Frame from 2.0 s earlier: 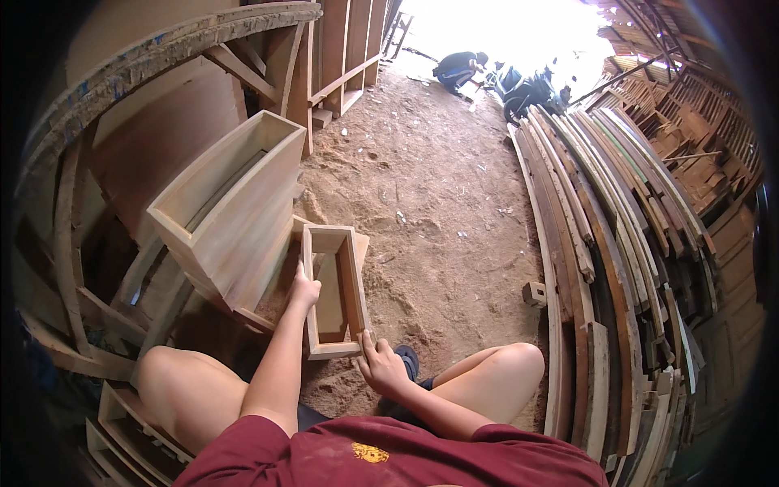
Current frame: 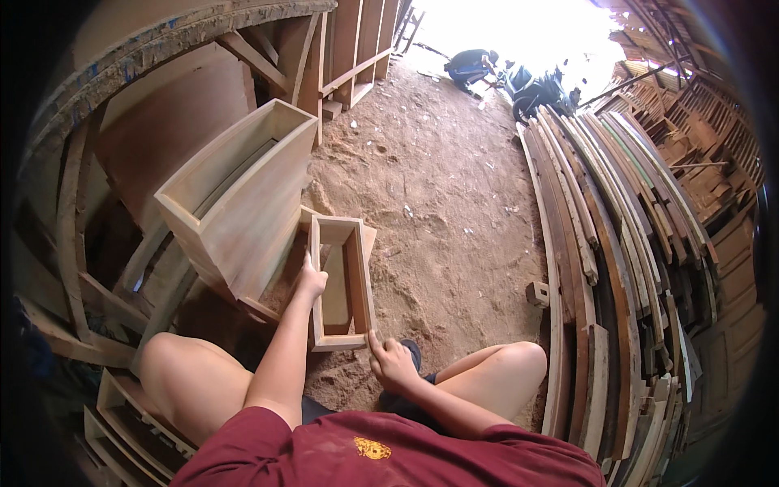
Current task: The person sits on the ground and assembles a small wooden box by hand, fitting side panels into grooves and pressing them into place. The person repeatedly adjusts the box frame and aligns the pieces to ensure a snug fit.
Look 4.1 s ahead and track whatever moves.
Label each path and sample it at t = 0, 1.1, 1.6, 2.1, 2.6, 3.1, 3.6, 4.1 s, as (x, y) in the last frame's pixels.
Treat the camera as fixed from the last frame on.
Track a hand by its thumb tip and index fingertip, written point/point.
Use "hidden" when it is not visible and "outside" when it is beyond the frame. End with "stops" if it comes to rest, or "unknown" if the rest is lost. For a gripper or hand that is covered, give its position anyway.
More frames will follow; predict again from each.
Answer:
right hand: (373, 359)/(373, 332) (371, 356)/(372, 332) (366, 347)/(373, 323) (359, 362)/(372, 333) (353, 353)/(376, 321) (353, 365)/(372, 328) (358, 363)/(376, 324) (370, 352)/(379, 325)

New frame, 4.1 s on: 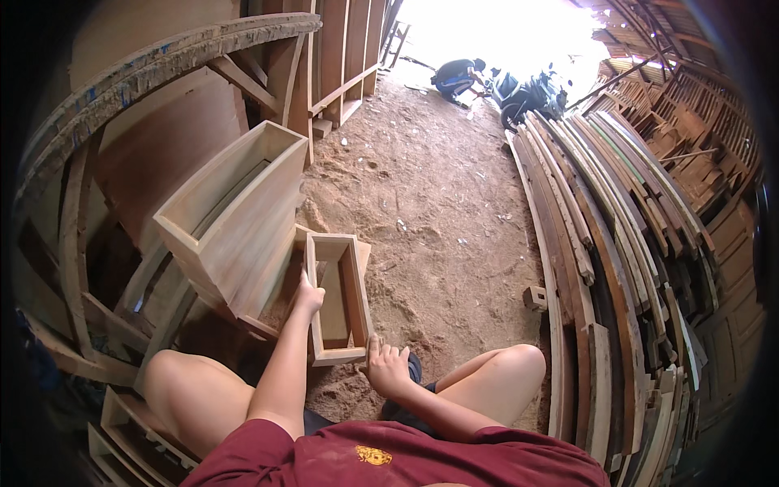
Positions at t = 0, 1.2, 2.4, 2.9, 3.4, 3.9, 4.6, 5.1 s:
folded piece of sandpaper: (374, 340) (375, 333) (380, 337) (381, 347) (378, 332) (400, 327) (410, 324) (393, 319)
right hand: (370, 365)/(378, 338) (377, 341)/(379, 329) (376, 338)/(380, 337) (374, 348)/(378, 342) (372, 338)/(378, 333) (392, 326)/(395, 326) (401, 324)/(407, 326) (387, 318)/(398, 320)

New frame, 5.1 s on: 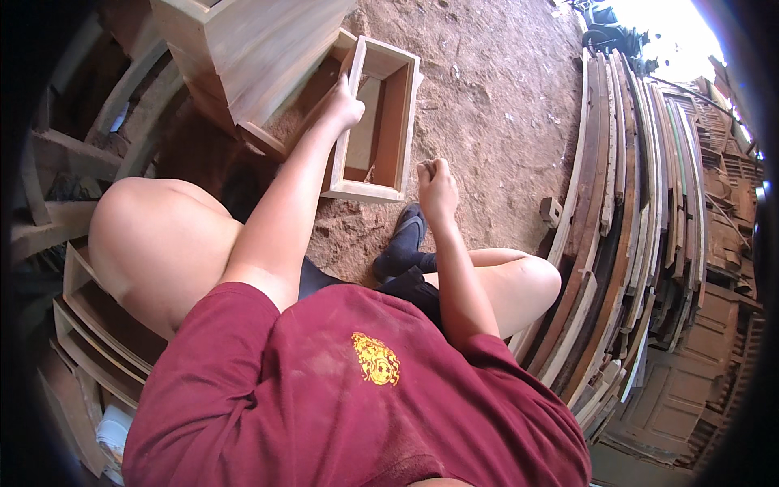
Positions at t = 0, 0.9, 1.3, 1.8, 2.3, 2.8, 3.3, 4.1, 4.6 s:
small wooden box frame: (379, 119) (376, 119) (374, 120) (377, 122) (374, 119) (371, 120) (361, 116) (334, 127) (357, 162)
folded piece of sandpaper: (428, 167) (416, 188) (417, 205) (418, 197) (406, 168) (499, 151) (474, 135) (469, 116) (412, 130)
left hand: (356, 106)/(339, 72) (354, 104)/(336, 72) (352, 106)/(336, 72) (357, 106)/(338, 74) (354, 106)/(336, 73) (379, 99)/(420, 80) (369, 130)/(378, 122) (329, 107)/(313, 102) (339, 137)/(324, 134)
right hand: (422, 163)/(433, 170) (407, 188)/(413, 200) (405, 205)/(414, 210) (405, 191)/(411, 196) (394, 169)/(409, 170) (490, 157)/(505, 167) (471, 144)/(474, 140) (466, 123)/(470, 122) (407, 111)/(411, 111)

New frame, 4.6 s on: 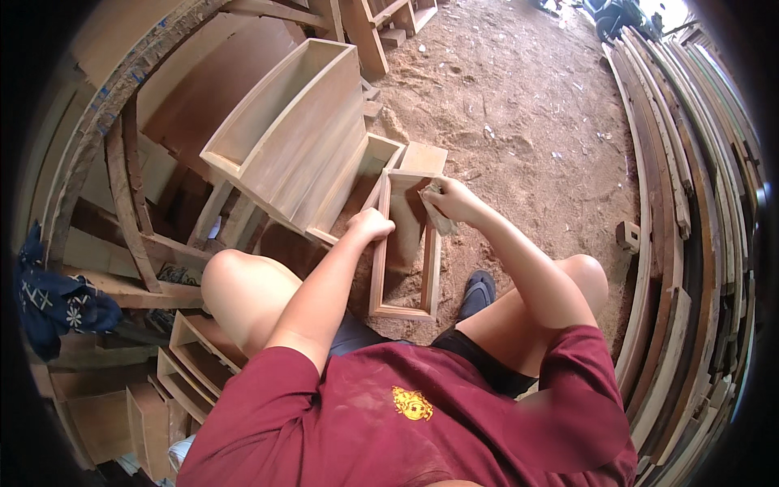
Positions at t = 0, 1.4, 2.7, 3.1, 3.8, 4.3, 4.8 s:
folded piece of sandpaper: (435, 208) (401, 190) (402, 193) (398, 200) (399, 206) (401, 185) (400, 177)
left hand: (387, 228)/(377, 228) (392, 225)/(381, 222) (388, 215)/(378, 203) (383, 202)/(382, 195) stops
right hand: (423, 193)/(431, 192) (392, 185)/(398, 189) (394, 189)/(402, 188) (390, 198)/(397, 201) (391, 203)/(398, 205) (393, 182)/(400, 182) (395, 175)/(402, 175)

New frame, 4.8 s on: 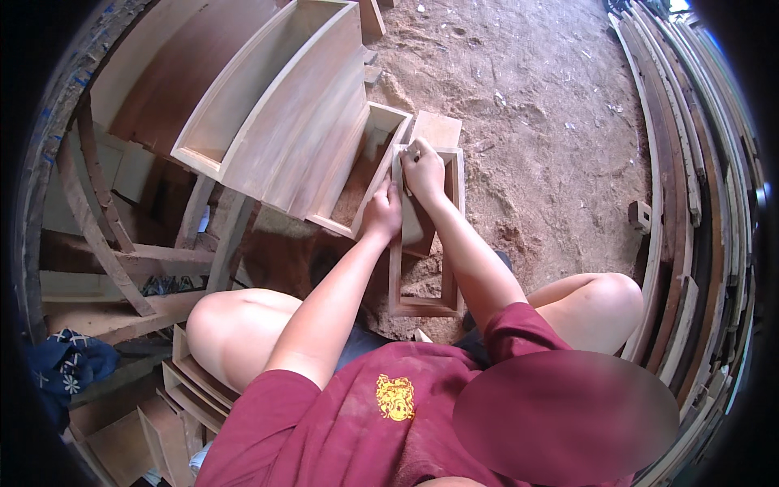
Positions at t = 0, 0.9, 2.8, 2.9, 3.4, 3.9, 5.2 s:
folded piece of sandpaper: (410, 153) (405, 156) (412, 145) (412, 152) (419, 164) (412, 181) (414, 167)
right hand: (404, 151)/(412, 151) (399, 157)/(406, 156) (406, 142)/(408, 140) (409, 150)/(411, 147) (418, 159)/(418, 158) (405, 164)/(405, 169) (406, 163)/(413, 165)

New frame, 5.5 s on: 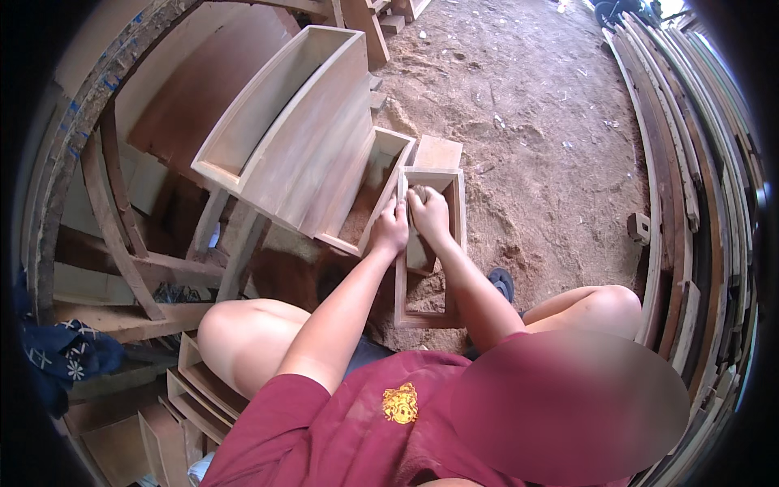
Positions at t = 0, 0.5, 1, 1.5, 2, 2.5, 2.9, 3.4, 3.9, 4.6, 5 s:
folded piece of sandpaper: (417, 195) (415, 199) (417, 182) (414, 180) (413, 192) (412, 175) (415, 175) (416, 183) (414, 194) (413, 205) (415, 191)
right hand: (412, 190)/(416, 194) (409, 188)/(406, 192) (410, 178)/(413, 182) (408, 179)/(412, 186) (406, 186)/(411, 191) (408, 175)/(414, 178) (408, 173)/(414, 176) (412, 179)/(416, 182) (408, 188)/(414, 194) (411, 186)/(405, 194) (410, 182)/(408, 189)

